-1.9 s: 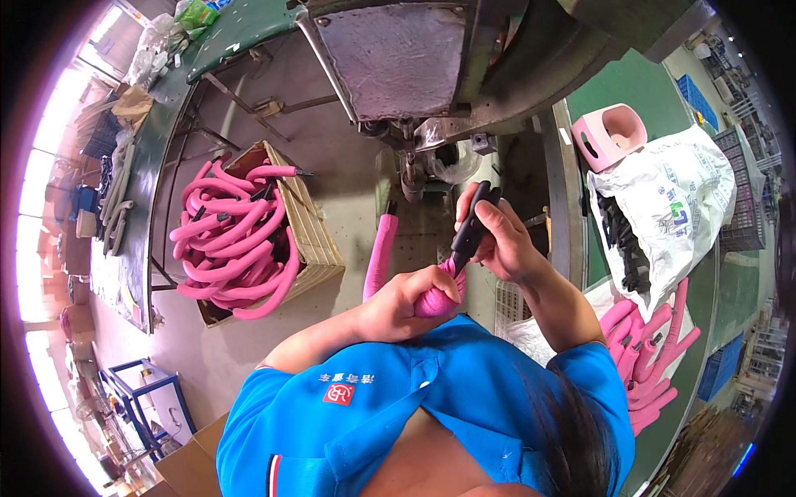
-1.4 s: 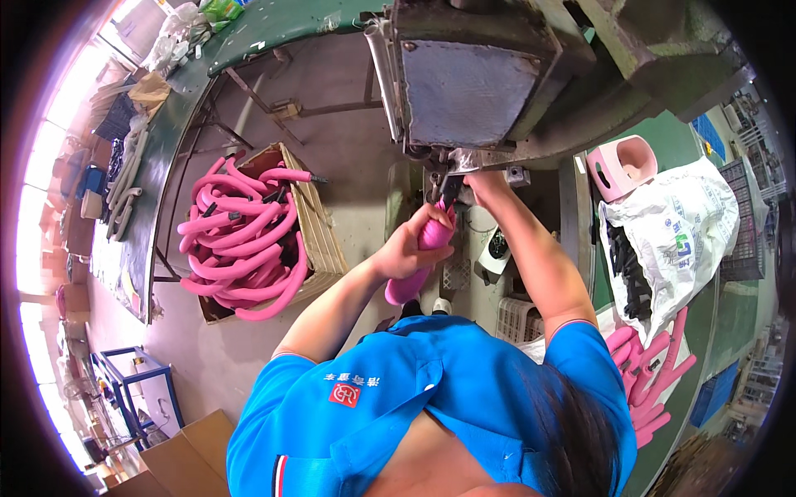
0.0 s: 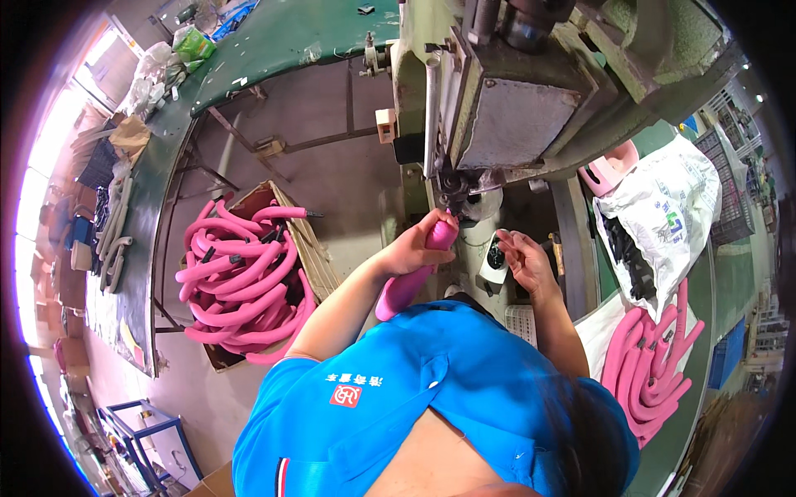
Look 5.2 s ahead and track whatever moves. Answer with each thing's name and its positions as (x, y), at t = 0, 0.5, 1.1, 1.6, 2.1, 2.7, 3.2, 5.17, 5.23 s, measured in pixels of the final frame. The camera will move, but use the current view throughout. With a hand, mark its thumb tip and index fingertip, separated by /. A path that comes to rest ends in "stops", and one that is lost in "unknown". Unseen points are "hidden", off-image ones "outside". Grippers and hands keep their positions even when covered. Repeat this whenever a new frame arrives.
pink padded curved bar: (398, 293) (374, 325) (425, 312) (491, 301) (490, 302) (484, 305) (339, 322) hidden hidden
black plastic end connector: (455, 205) (454, 243) (464, 245) (521, 237) (508, 240) (497, 241) (356, 271) hidden hidden
left hand: (453, 258)/(453, 232) (423, 318)/(435, 281) (440, 330)/(430, 260) (496, 324)/(489, 264) (502, 325)/(485, 269) (494, 326)/(477, 269) (360, 332)/(346, 309) (552, 314)/(553, 273) (536, 331)/(541, 287)
right hand: (516, 238)/(512, 236) (482, 201)/(481, 197) (476, 254)/(483, 245) (487, 310)/(514, 288) (486, 311)/(512, 272) (478, 317)/(502, 285) (480, 289)/(477, 279) (538, 318)/(542, 305) (573, 282)/(574, 279)

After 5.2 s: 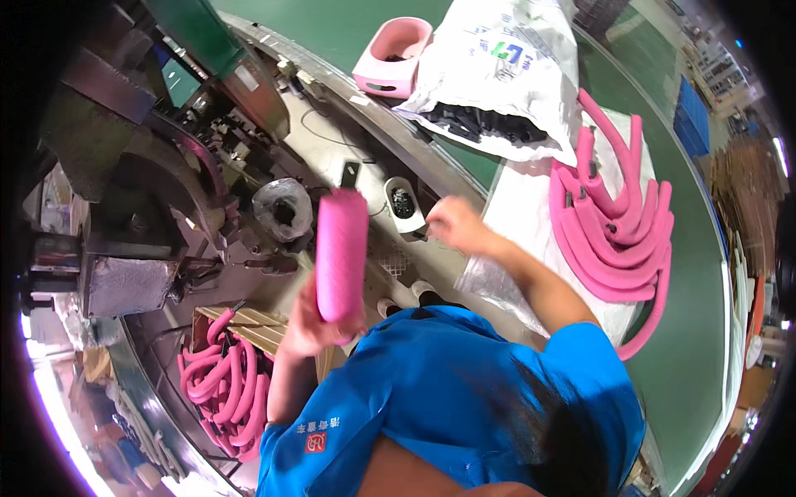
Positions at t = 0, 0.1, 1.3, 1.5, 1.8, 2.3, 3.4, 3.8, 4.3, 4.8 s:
pink padded curved bar: (341, 263) (338, 275) (329, 339) (318, 341) (286, 316) (293, 343) (272, 303) (273, 307) (278, 324) (307, 339)
black plastic end connector: hidden hidden (331, 284) (316, 297) (280, 266) (262, 246) (283, 221) (293, 225) (278, 258) (308, 275)
left hand: (349, 315)/(342, 262) (358, 333)/(345, 282) (342, 352)/(322, 326) (329, 348)/(311, 330) (300, 327)/(279, 309) (281, 296)/(272, 284) (286, 314)/(267, 303) (285, 321)/(265, 308) (289, 340)/(270, 326) (320, 352)/(302, 343)
right hand: (420, 269)/(416, 254) (435, 203)/(435, 199) (317, 257)/(323, 273) (300, 277)/(310, 293) (261, 239)/(272, 249) (236, 223)/(246, 228) (295, 219)/(297, 212) (295, 202)/(295, 200) (289, 197)/(287, 202) (294, 203)/(291, 195)

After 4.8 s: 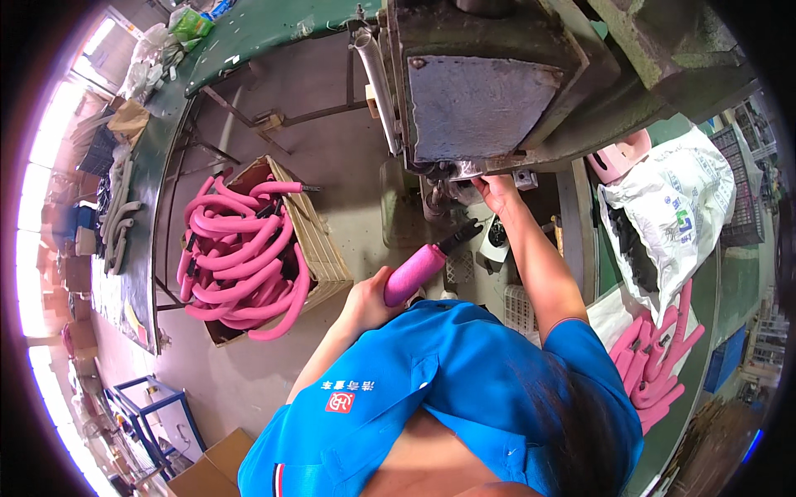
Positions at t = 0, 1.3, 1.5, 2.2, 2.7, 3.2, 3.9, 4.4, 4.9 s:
pink padded curved bar: (405, 282) (405, 299) (403, 301) (407, 299) (407, 299) (402, 297) (406, 315) (435, 321) (448, 309)
black plastic end connector: (461, 236) (452, 246) (449, 248) (457, 248) (458, 248) (448, 243) (479, 301) (481, 315) hidden
left hand: (409, 302)/(396, 280) (406, 319)/(392, 294) (406, 322)/(391, 297) (409, 319)/(395, 294) (407, 319)/(395, 294) (404, 319)/(390, 295) (406, 327)/(402, 302) (429, 327)/(427, 309) (298, 265)/(301, 257)
right hand: (477, 167)/(479, 158) (455, 179)/(455, 183) (488, 159)/(475, 162) (484, 168)/(476, 169) (486, 168)/(477, 167) (444, 171)/(447, 174) (488, 236)/(484, 275) (478, 251)/(472, 294) (559, 298)/(517, 264)

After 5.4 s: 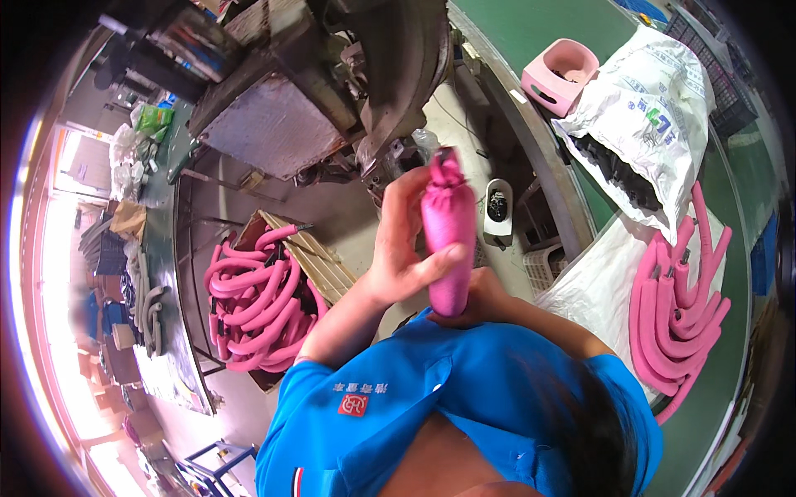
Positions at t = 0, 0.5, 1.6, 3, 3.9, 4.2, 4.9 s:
pink padded curved bar: (449, 267) (453, 290) (447, 284) (423, 306) (394, 265) (372, 234) (362, 257)
black plastic end connector: hidden hidden hidden hidden (358, 238) (331, 224) hidden
black plastic end connector: hidden hidden hidden (484, 259) (418, 203) (386, 180) (386, 183)
left hand: (466, 256)/(429, 167) (475, 292)/(459, 247) (462, 309)/(459, 260) (436, 323)/(433, 298) (405, 274)/(396, 257) (384, 242)/(373, 223) (386, 246)/(380, 234)
right hand: (434, 322)/(443, 300) (442, 312)/(448, 295) (493, 240)/(492, 241) (491, 271)/(511, 273) (407, 169)/(434, 178) (382, 145)/(380, 127) (474, 207)/(474, 212)

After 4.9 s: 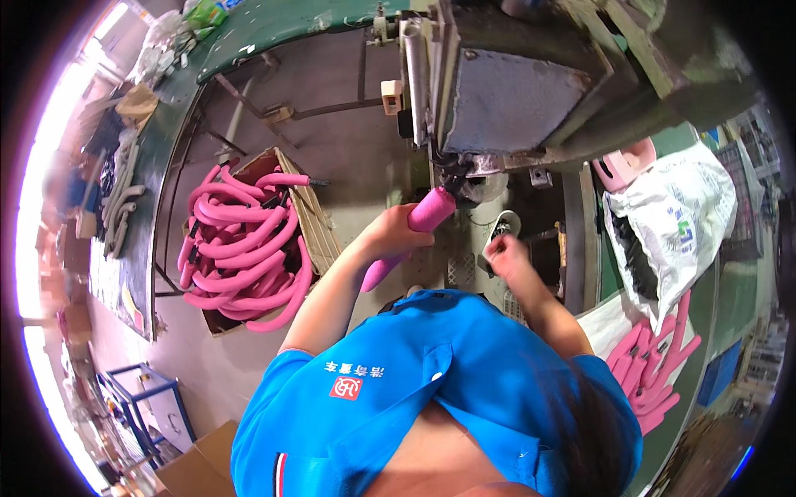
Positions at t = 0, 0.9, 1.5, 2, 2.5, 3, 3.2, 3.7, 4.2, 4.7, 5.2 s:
pink padded curved bar: (399, 244) (387, 240) (368, 257) (369, 288) (379, 295) (394, 288) (398, 307) (307, 311) (159, 291) hidden hidden
black plastic end connector: hidden hidden hidden hidden hidden hidden (418, 255) (368, 259) hidden hidden hidden
black plastic end connector: (454, 183) (449, 178) (430, 197) (408, 224) (420, 234) (444, 270) (450, 294) (439, 315) (209, 243) hidden hidden
left hand: (431, 243)/(425, 227) (418, 237)/(413, 225) (391, 265)/(389, 249) (384, 303)/(380, 285) (397, 318)/(391, 292) (403, 300)/(394, 280) (409, 313)/(398, 295) (388, 332)/(390, 310) (194, 281)/(176, 272) (363, 258)/(367, 238) (400, 249)/(407, 235)
right hand: (501, 232)/(500, 238) (504, 225)/(490, 223) (508, 227)/(496, 219) (466, 181)/(465, 182) (470, 167)/(476, 179) (450, 242)/(464, 263) (454, 263)/(468, 288) (434, 297)/(443, 310) (455, 255)/(463, 277) (520, 267)/(518, 277) (602, 389)/(612, 392)

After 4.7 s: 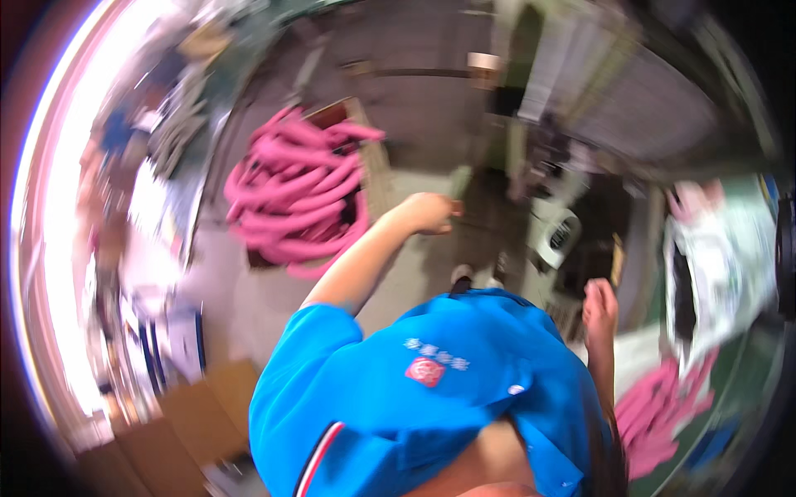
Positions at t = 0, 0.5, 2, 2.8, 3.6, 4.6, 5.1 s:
pink padded curved bar: hidden (617, 441) (558, 279) (526, 279) (494, 209) stops
black plastic end connector: hidden hidden (664, 305) (641, 293) (546, 165) (550, 173) (555, 174)
left hand: (441, 224)/(450, 206) (479, 226)/(489, 214) (541, 298)/(555, 269) (509, 302)/(526, 275) (493, 227)/(492, 204) (484, 222)/(485, 196) (485, 223)/(488, 199)
right hand: (590, 279)/(585, 289) (612, 427)/(618, 433) (686, 310)/(675, 296) (666, 291)/(650, 277) (569, 146)/(569, 130) (583, 256)/(575, 248) (582, 241)/(578, 227)

